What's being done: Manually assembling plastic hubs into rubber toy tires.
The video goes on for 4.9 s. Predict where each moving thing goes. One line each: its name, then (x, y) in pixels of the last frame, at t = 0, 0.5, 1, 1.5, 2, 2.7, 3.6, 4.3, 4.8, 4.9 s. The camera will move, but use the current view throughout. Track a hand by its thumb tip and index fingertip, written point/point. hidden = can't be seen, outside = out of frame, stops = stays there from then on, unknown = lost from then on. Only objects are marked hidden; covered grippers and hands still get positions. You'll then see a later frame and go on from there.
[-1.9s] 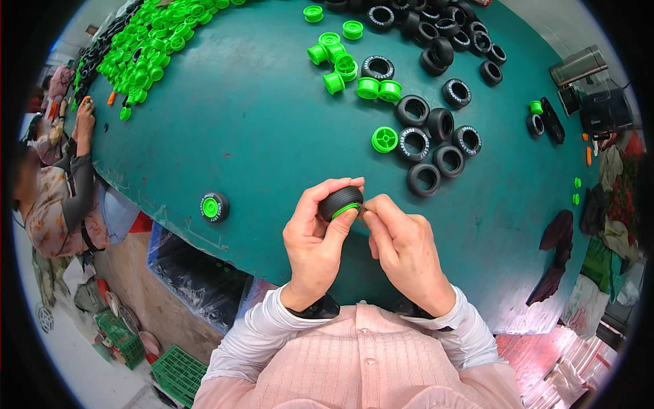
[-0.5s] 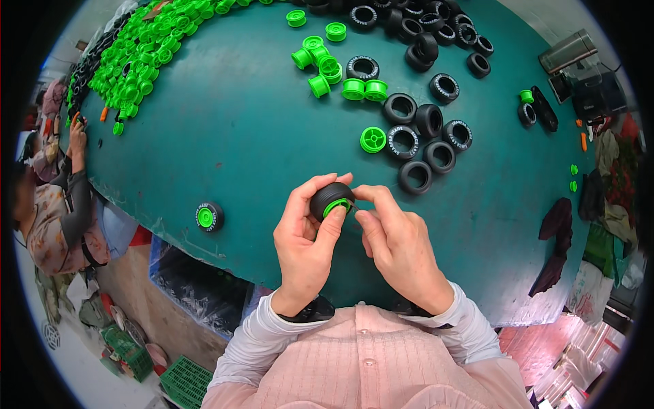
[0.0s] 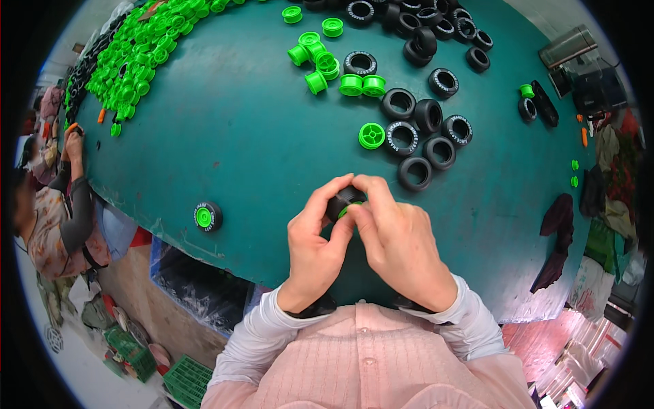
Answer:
black toy wheel with green hub: (346, 202) (329, 195) (334, 195) (333, 197) (337, 192) (331, 193) (336, 191) (331, 193) stops
left hand: (350, 211)/(345, 177) (336, 200)/(328, 169) (342, 204)/(334, 171) (344, 205)/(339, 170) (341, 197)/(339, 165) (344, 202)/(333, 162) (342, 200)/(338, 164) (338, 200)/(334, 162) (339, 201)/(330, 155) (337, 201)/(329, 157)

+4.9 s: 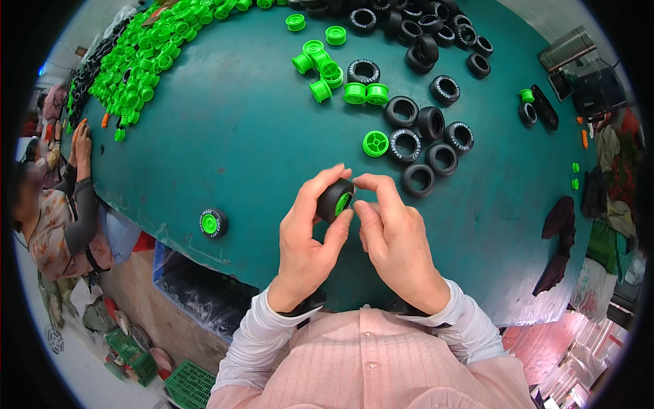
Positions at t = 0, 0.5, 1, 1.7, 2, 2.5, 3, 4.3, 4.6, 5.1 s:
black toy wheel with green hub: (336, 199) (335, 200) (353, 209) (350, 207) (350, 209) (352, 209) (356, 217) (362, 211) (364, 216) (357, 215)
small yellow-handled screwdriver: hidden hidden (393, 214) (394, 212) (394, 217) (397, 214) (397, 216) (406, 218) (403, 230) (399, 222)
left hand: (344, 207)/(337, 163) (343, 206)/(343, 168) (344, 213)/(344, 196) (348, 205)/(353, 189) (341, 205)/(348, 186) (343, 212)/(350, 188) (347, 216)/(351, 200) (343, 208)/(359, 199) (361, 232)/(354, 189) (348, 213)/(351, 194)
right hand: (360, 208)/(361, 183) (355, 219)/(358, 189) (357, 214)/(363, 204) (356, 218)/(366, 198) (359, 221)/(363, 195) (368, 212)/(364, 195) (366, 218)/(364, 199) (375, 206)/(371, 193) (379, 202)/(368, 197) (365, 228)/(368, 206)

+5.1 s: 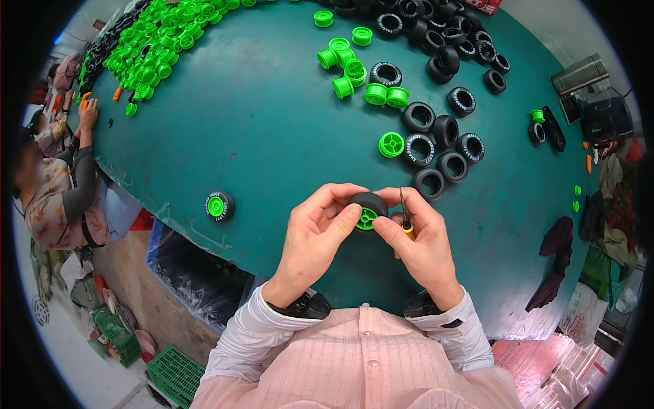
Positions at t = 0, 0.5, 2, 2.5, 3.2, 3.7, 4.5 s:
small yellow-handled screwdriver: (407, 223) (407, 227) (407, 224) (410, 231) (405, 210) (407, 225) (420, 227)
left hand: (359, 208)/(363, 190) (360, 207)/(367, 197) (364, 200)/(363, 183) (370, 206)/(369, 190) (367, 213)/(361, 195) (357, 201)/(364, 192) (366, 240)/(365, 190)
right hand: (374, 225)/(378, 204) (373, 220)/(383, 207) (368, 225)/(379, 195) (387, 207)/(383, 198) (378, 207)/(378, 207) (384, 207)/(379, 201) (381, 225)/(387, 203)

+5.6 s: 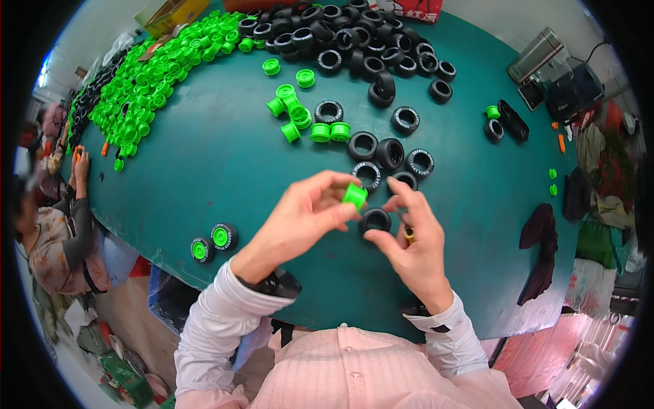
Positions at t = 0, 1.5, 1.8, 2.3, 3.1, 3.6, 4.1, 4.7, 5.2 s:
green plastic hub: (355, 196) (334, 246) (339, 247) (345, 246) (318, 243) (322, 241) (315, 248) (321, 248) (324, 248)
black rubber tire: (375, 222) (323, 236) (331, 239) (340, 241) (323, 233) (320, 233) (319, 240) (322, 241) (325, 241)
small yellow-handled screwdriver: (409, 234) hidden hidden (381, 244) (365, 247) (365, 240) (356, 244) (363, 240) (366, 239)
left hand: (356, 210)/(358, 184) (324, 241)/(334, 218) (335, 243)/(343, 220) (354, 251)/(353, 233) (316, 237)/(317, 211) (319, 246)/(319, 216) (328, 250)/(322, 231) stops
right hand: (373, 229)/(387, 192) (342, 257)/(342, 227) (347, 253)/(340, 223) (351, 255)/(356, 230) (335, 249)/(336, 228) (331, 240)/(332, 216) (323, 237)/(330, 227) (331, 242)/(338, 230) (336, 243)/(340, 232)

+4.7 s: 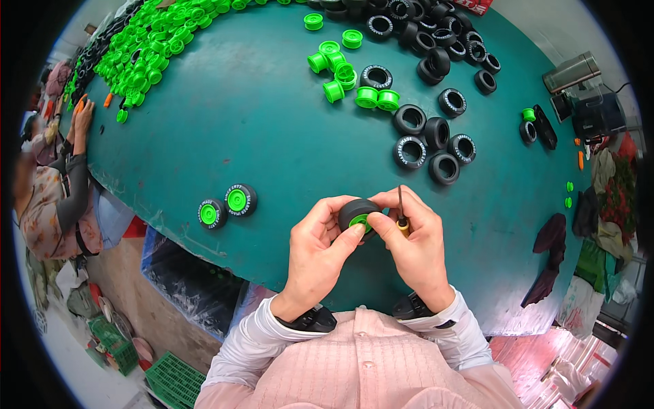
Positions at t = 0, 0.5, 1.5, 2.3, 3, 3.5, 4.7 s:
green plastic hub: (360, 224) (363, 225) (362, 221) (366, 212) (370, 227) (372, 222) (371, 230)
black rubber tire: (359, 216) (363, 217) (362, 214) (366, 207) (371, 218) (371, 216) (372, 222)
left hand: (363, 226)/(359, 202) (363, 226)/(362, 203) (354, 211)/(359, 202) (353, 205)/(360, 193) (364, 217)/(366, 207) (362, 209)/(367, 205) (363, 222)/(365, 208)
right hand: (369, 218)/(375, 206) (373, 220)/(378, 209) (374, 217)/(376, 211) (380, 213)/(378, 205) (377, 223)/(385, 215) (379, 223)/(386, 204) (379, 223)/(387, 217)

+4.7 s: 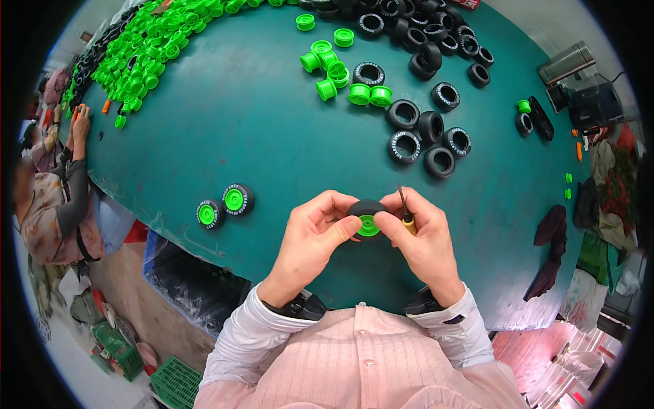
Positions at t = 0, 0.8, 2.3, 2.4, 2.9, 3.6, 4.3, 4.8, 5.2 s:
green plastic hub: (368, 225) (345, 214) (344, 202) stops
black rubber tire: (368, 217) (343, 208) (342, 193) stops
small yellow-handled screwdriver: (408, 218) (404, 215) (361, 202) (362, 201) (359, 201) hidden hidden hidden hidden
left hand: (360, 217)/(361, 203) (351, 208)/(356, 182) (354, 197)/(348, 171) (355, 197)/(348, 171) (349, 199)/(345, 175) (346, 198)/(343, 171) (346, 203)/(341, 172) (346, 206)/(347, 174) (336, 199)/(344, 170)
right hand: (375, 217)/(384, 212) (378, 207)/(385, 194) (366, 201)/(359, 221) (367, 201)/(360, 221) (364, 205)/(368, 194) (366, 208)/(363, 186) (363, 202)/(360, 184) (364, 204)/(361, 179) (363, 203)/(365, 182)

